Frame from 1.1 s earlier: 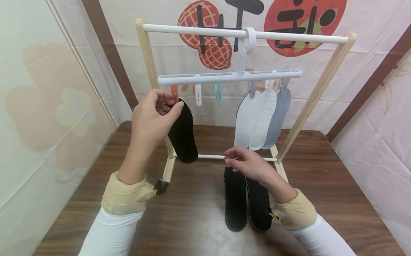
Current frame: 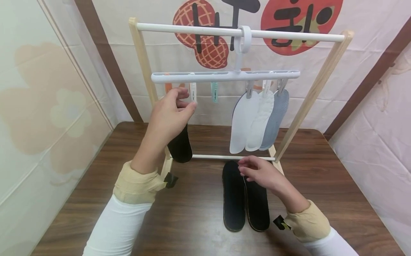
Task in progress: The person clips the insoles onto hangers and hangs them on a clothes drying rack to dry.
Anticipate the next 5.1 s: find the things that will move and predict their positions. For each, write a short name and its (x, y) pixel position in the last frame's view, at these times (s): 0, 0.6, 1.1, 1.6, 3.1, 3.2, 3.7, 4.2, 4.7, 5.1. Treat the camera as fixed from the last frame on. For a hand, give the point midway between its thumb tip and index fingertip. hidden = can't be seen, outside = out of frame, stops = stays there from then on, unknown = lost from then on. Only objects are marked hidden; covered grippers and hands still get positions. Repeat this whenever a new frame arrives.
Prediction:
black insole: (258, 199) (258, 199) (258, 199) (258, 199) (255, 196) (255, 195) (250, 193) stops
left hand: (184, 97) (187, 95) (189, 94) (188, 92) (192, 87) stops
right hand: (231, 166) (238, 170) (245, 174) (252, 179) (255, 189) stops

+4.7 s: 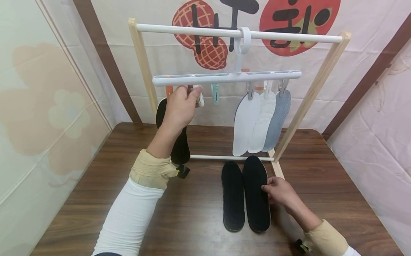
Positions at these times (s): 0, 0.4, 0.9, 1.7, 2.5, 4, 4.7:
black insole: (257, 194) (258, 196) (255, 200) (248, 199) (240, 197) (228, 181) (225, 176)
right hand: (255, 188) (255, 189) (251, 193) (242, 191) (234, 189) (224, 175) (227, 171)

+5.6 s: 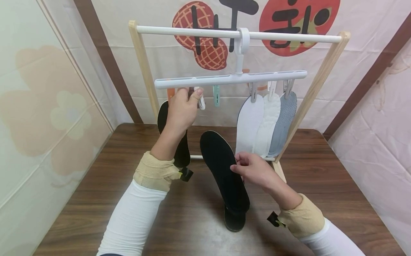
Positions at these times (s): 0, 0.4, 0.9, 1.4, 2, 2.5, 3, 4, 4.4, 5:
black insole: (225, 171) (223, 168) (222, 165) (220, 163) (219, 160) (218, 158) (217, 155) (217, 154) stops
right hand: (225, 167) (221, 164) (220, 162) (218, 160) (217, 157) (216, 154) (216, 152) (216, 150) stops

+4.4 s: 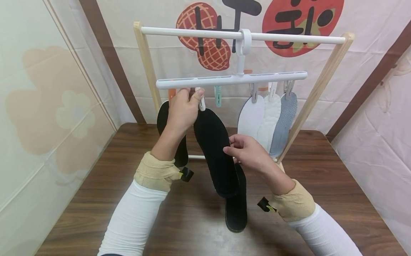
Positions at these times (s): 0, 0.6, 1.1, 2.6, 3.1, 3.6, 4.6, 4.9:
black insole: (216, 151) (215, 149) (213, 148) (208, 141) (206, 138) (201, 133) stops
left hand: (193, 90) (192, 90) (193, 90) (192, 93) (193, 99) (192, 108) (187, 135) (187, 140)
right hand: (216, 149) (215, 146) (214, 145) (212, 142) (212, 142) (215, 147) (234, 170) (236, 177)

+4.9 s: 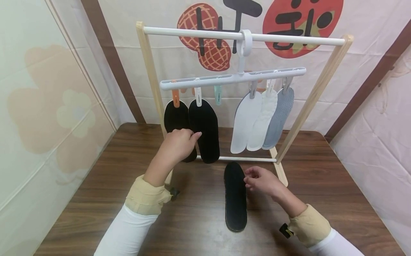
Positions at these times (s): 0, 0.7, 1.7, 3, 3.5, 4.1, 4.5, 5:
black insole: (235, 197) (236, 197) (235, 196) (236, 198) (238, 198) (238, 195) (238, 188) (237, 181)
left hand: (188, 140) (195, 136) (204, 114) (211, 102) (210, 97) (211, 93) (211, 89) (212, 90)
right hand: (236, 177) (236, 187) (236, 187) (231, 192) (231, 191) (231, 188) (231, 182) (230, 174)

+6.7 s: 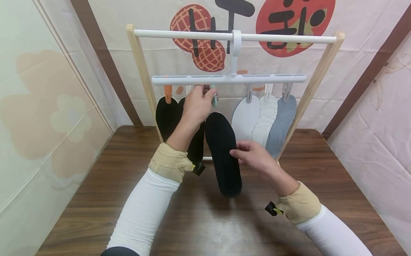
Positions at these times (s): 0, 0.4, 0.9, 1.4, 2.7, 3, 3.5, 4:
black insole: (224, 154) (223, 152) (223, 149) (224, 149) (221, 143) (221, 143) (219, 141) (217, 139)
left hand: (205, 89) (205, 89) (205, 89) (205, 89) (204, 88) (205, 90) (204, 90) (197, 98)
right hand: (221, 151) (220, 149) (221, 146) (222, 146) (219, 140) (218, 141) (216, 139) (214, 138)

